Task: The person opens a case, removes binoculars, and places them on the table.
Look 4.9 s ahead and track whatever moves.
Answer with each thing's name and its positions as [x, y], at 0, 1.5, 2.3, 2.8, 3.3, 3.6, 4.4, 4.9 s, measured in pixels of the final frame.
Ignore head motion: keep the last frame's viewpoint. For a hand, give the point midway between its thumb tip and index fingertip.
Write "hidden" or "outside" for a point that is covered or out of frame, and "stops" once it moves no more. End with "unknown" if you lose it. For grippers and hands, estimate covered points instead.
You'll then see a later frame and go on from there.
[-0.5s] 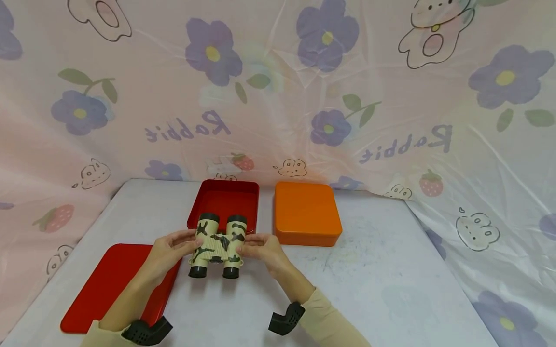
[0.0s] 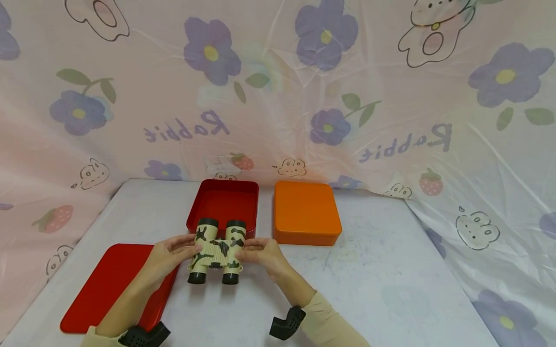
camouflage binoculars: [217, 252] [214, 276] [215, 284] stops
left hand: [198, 241] [197, 266] [198, 275] [197, 275] [194, 267] [197, 262] [227, 244] [249, 230]
right hand: [240, 250] [238, 274] [237, 284] [237, 284] [239, 282] [244, 275] [264, 254] [282, 235]

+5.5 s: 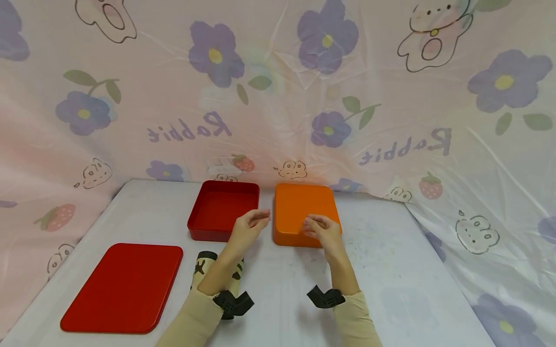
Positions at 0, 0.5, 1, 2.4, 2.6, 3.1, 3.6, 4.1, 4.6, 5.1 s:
left hand: [272, 217] [280, 215] [281, 217] [282, 208] [282, 206] [279, 209] [280, 210] [280, 209] [282, 206] [283, 203]
right hand: [309, 219] [334, 213] [347, 218] [346, 215] [343, 213] [339, 213] [338, 213] [337, 213] [339, 209] [344, 207]

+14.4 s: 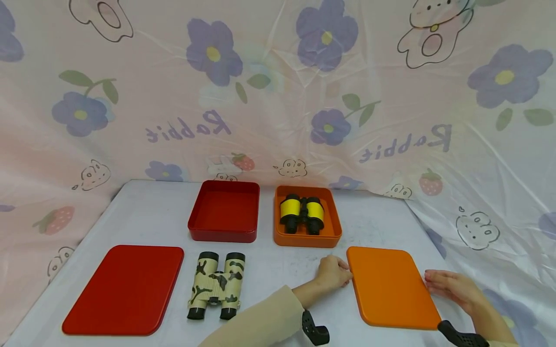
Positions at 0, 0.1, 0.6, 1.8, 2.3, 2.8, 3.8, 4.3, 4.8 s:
left hand: [355, 276] [354, 274] [352, 260] [337, 232] [326, 221] [318, 216] [301, 207] [296, 206] [295, 207]
right hand: [428, 278] [425, 276] [411, 260] [375, 234] [363, 227] [354, 221] [337, 214] [331, 211] [329, 211]

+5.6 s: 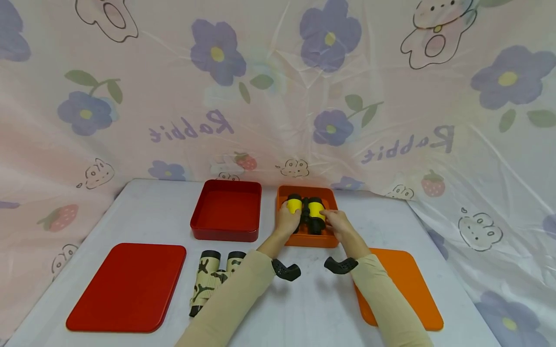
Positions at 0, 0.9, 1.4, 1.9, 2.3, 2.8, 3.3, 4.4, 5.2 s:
yellow and black binoculars: [304, 213] [304, 213] [305, 212] [306, 212] [307, 212] [309, 207] [309, 202] [312, 201] [315, 201]
right hand: [325, 213] [322, 214] [323, 218] [324, 216] [328, 213] [331, 208] [333, 201] [335, 200] [341, 199]

